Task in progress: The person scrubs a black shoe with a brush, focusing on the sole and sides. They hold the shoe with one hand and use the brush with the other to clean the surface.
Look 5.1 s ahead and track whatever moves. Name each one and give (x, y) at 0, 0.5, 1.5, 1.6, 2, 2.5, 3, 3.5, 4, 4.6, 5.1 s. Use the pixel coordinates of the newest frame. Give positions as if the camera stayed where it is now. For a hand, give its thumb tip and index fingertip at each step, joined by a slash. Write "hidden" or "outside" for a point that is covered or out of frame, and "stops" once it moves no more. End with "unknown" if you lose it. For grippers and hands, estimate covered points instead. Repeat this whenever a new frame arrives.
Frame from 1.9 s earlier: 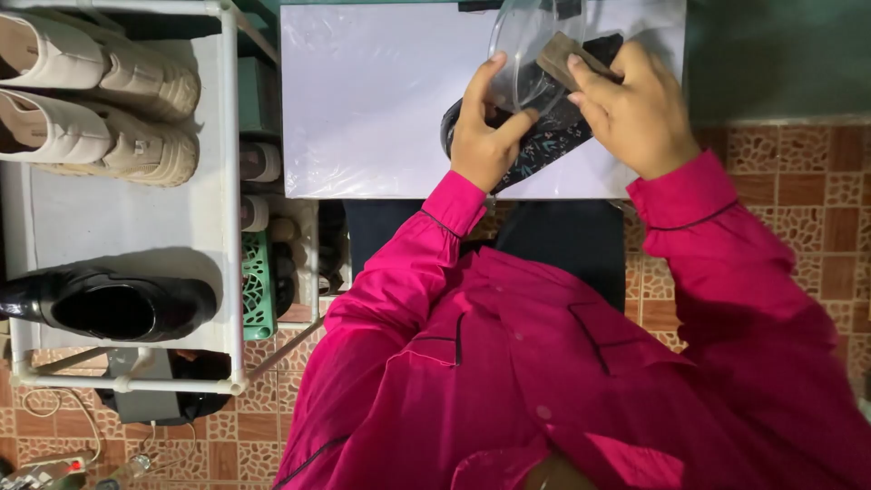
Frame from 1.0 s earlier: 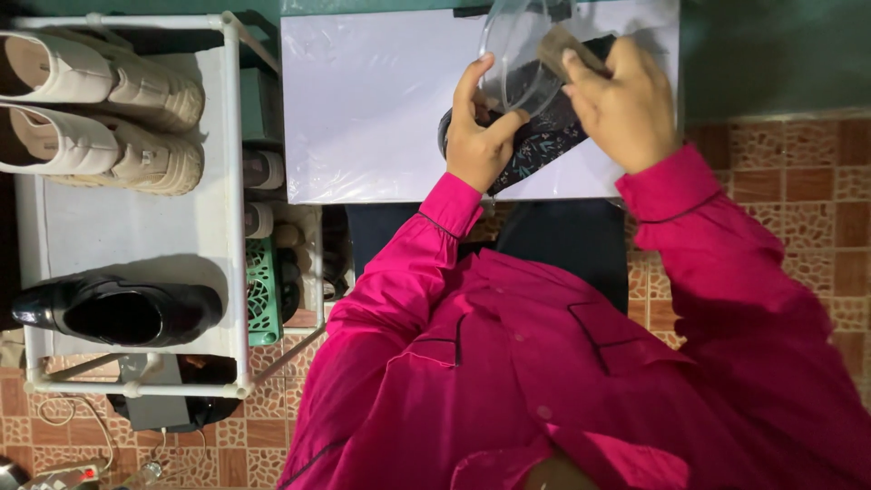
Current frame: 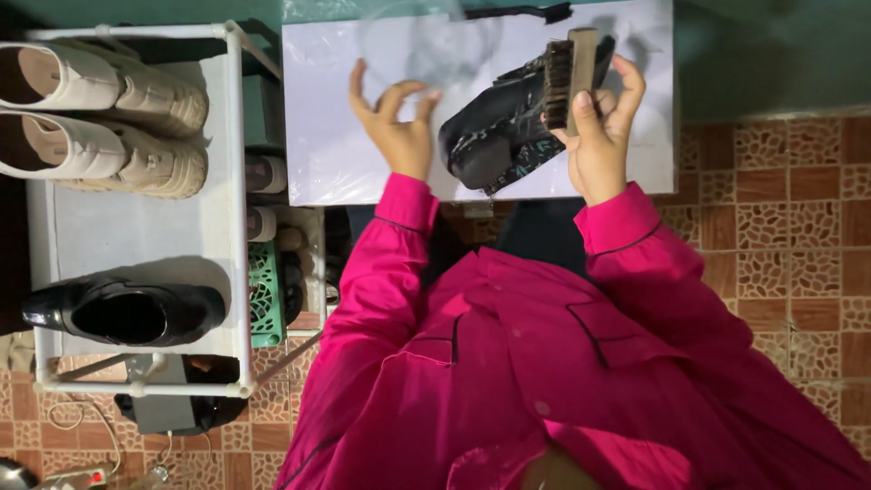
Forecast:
clear plastic bowl: (415, 49) (377, 72) stops
wooden shoe brush: (572, 82) (567, 80) (602, 67) (586, 71) (578, 68) (549, 70) (575, 63) (553, 73) (537, 90) (560, 105) (577, 113)
black leather shoe: (520, 106) (520, 106) (525, 81) (526, 78) (526, 80) (522, 85) (512, 85) (514, 85) (518, 83) stops
left hand: (436, 90)/(425, 88) (391, 117)/(380, 101) (460, 139)/(445, 92) (461, 137)/(441, 87) (460, 136)/(442, 87) (463, 139)/(447, 92) (455, 139)/(441, 90) (457, 138)/(442, 88) (460, 138)/(446, 91) (459, 136)/(442, 87) (461, 141)/(439, 83)
right hand: (580, 93)/(612, 64) (576, 91)/(612, 64) (595, 86)/(625, 44) (576, 94)/(595, 53) (577, 89)/(594, 47) (546, 98)/(556, 51) (566, 85)/(584, 34) (549, 94)/(557, 46) (533, 116)/(536, 74) (553, 129)/(560, 92) (567, 136)/(583, 96)

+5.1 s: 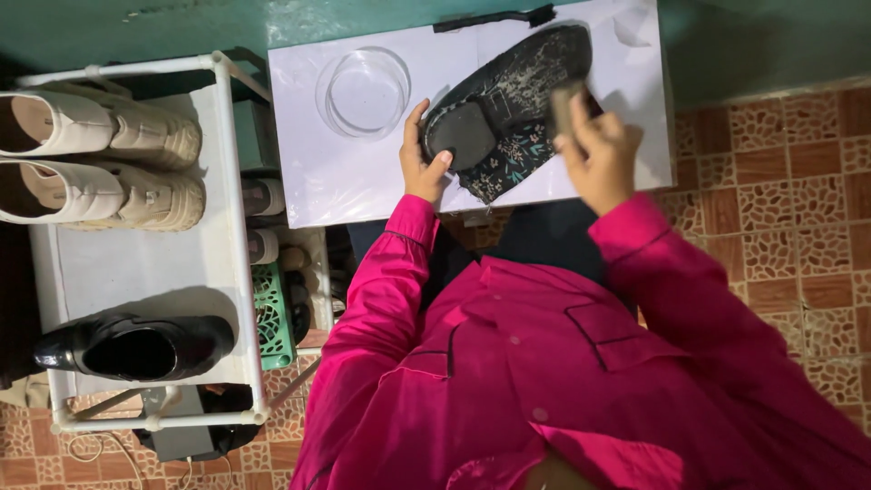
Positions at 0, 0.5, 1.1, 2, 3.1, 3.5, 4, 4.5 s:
wooden shoe brush: (568, 117) (581, 110) (563, 53) (553, 44) (573, 56) (592, 58) (594, 77) (593, 70)
right hand: (559, 140)/(572, 100) (575, 124)/(595, 83) (556, 76)/(570, 35) (553, 68)/(556, 26) (579, 79)/(588, 34) (593, 77)/(606, 33) (595, 97)/(610, 56) (596, 88)/(608, 48)

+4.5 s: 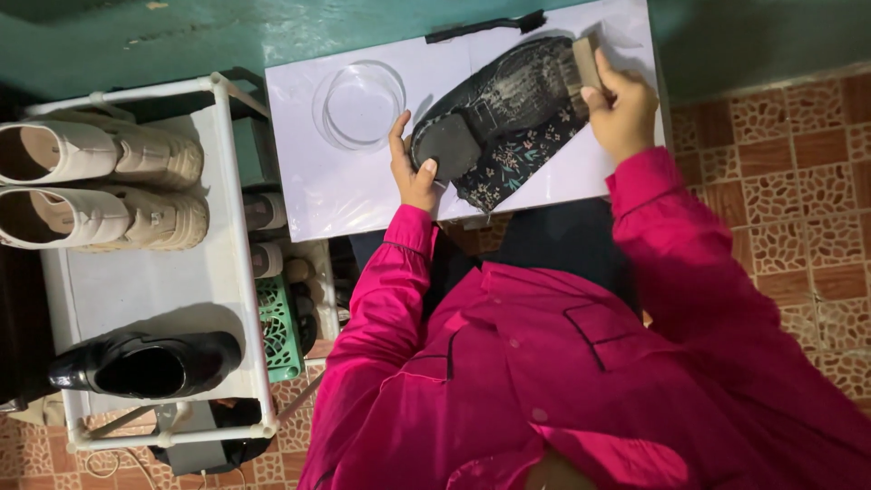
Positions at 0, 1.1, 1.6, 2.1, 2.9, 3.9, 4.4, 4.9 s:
wooden shoe brush: (585, 72) (588, 60) (592, 58) (583, 50) (628, 47) (556, 93) (549, 99) (563, 74)
black leather shoe: (493, 105) (494, 105) (492, 105) (492, 104) (462, 117) stops
left hand: (432, 160)/(406, 113) (431, 161)/(407, 113) (429, 162)/(405, 114) (430, 162)/(407, 115) (393, 163)/(369, 125) (396, 174)/(373, 129) stops
right hand: (589, 90)/(599, 50) (589, 76)/(601, 30) (600, 70)/(605, 31) (587, 59)/(597, 14) (628, 52)/(657, 13) (559, 103)/(573, 58) (552, 115)/(561, 67) (566, 85)/(578, 42)

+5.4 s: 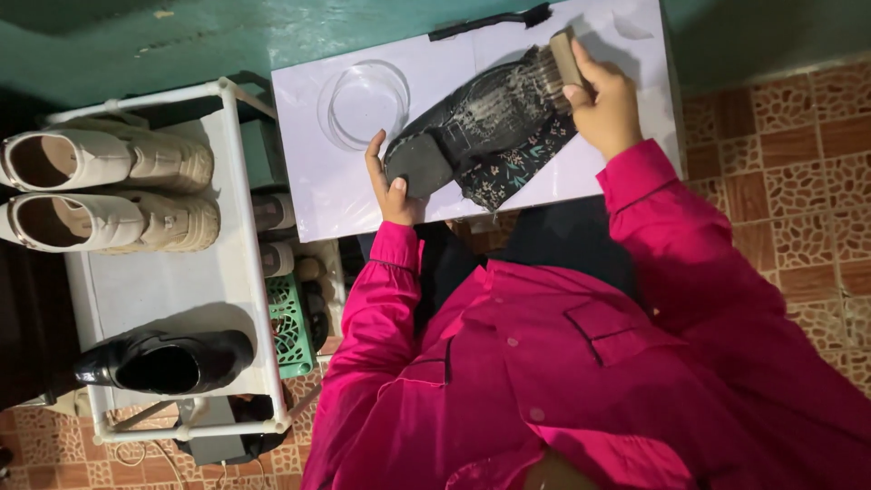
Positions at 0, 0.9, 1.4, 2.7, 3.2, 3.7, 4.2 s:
wooden shoe brush: (563, 71) (558, 92) (526, 135) (548, 119) (506, 136) (528, 75) (513, 71)
right hand: (572, 88)/(575, 41) (565, 112)/(570, 68) (528, 155)/(525, 129) (564, 122)/(547, 125) (519, 144)/(504, 147) (545, 97)/(531, 94) (536, 99)/(519, 98)

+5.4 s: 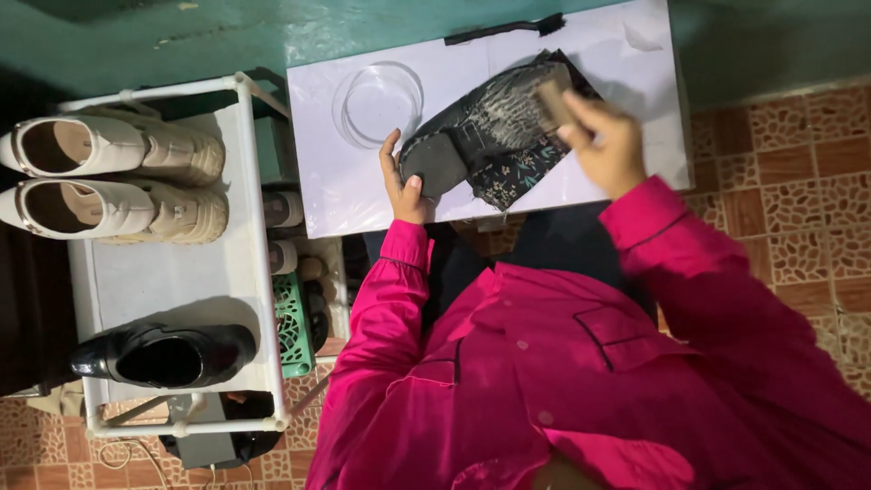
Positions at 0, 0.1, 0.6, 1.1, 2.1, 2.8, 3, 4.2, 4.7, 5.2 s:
wooden shoe brush: (557, 106) (597, 77) (560, 74) (565, 56) (529, 70) (488, 99) (500, 85) (544, 125) (623, 54) (590, 91)
left hand: (416, 178)/(396, 130) (418, 178)/(398, 132) (422, 184)/(400, 132) (428, 188)/(401, 132) (424, 184)/(398, 131) (424, 182)/(398, 132) (423, 181)/(396, 132) (416, 160)/(397, 129) (401, 152)/(402, 136) (402, 149)/(403, 133)
right hand: (564, 127)/(569, 94) (601, 94)/(613, 55) (580, 93)/(570, 55) (598, 69)/(566, 41) (556, 71)/(526, 66) (526, 93)/(478, 103) (525, 90)/(486, 92) (574, 136)/(548, 118) (620, 80)/(653, 29) (590, 92)/(594, 75)

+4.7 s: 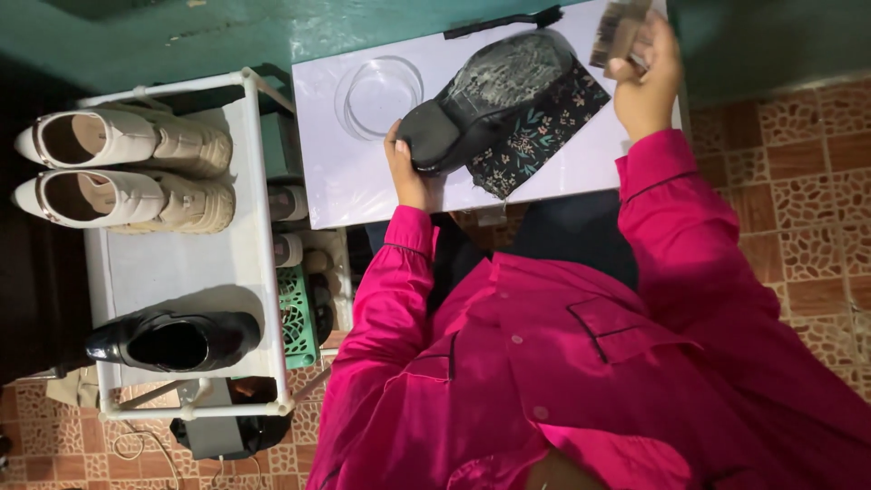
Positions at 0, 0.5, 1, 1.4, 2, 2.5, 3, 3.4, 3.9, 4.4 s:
wooden shoe brush: (619, 37) (587, 74) (561, 86) (527, 98) (578, 54) (500, 90) (507, 86) (478, 107) (489, 98) (498, 67)
left hand: (400, 138)/(401, 124) (402, 135)/(402, 120) (409, 138)/(404, 119) (410, 141)/(405, 119) (414, 138)/(404, 117) (431, 158)/(414, 123) stops
right hand: (618, 63)/(649, 10) (588, 76)/(591, 58) (575, 87)/(559, 65) (540, 97)/(523, 81) (572, 74)/(579, 33) (486, 104)/(494, 87) (509, 109)/(506, 73) (474, 106)/(501, 135) (493, 123)/(484, 97) (497, 85)/(489, 56)

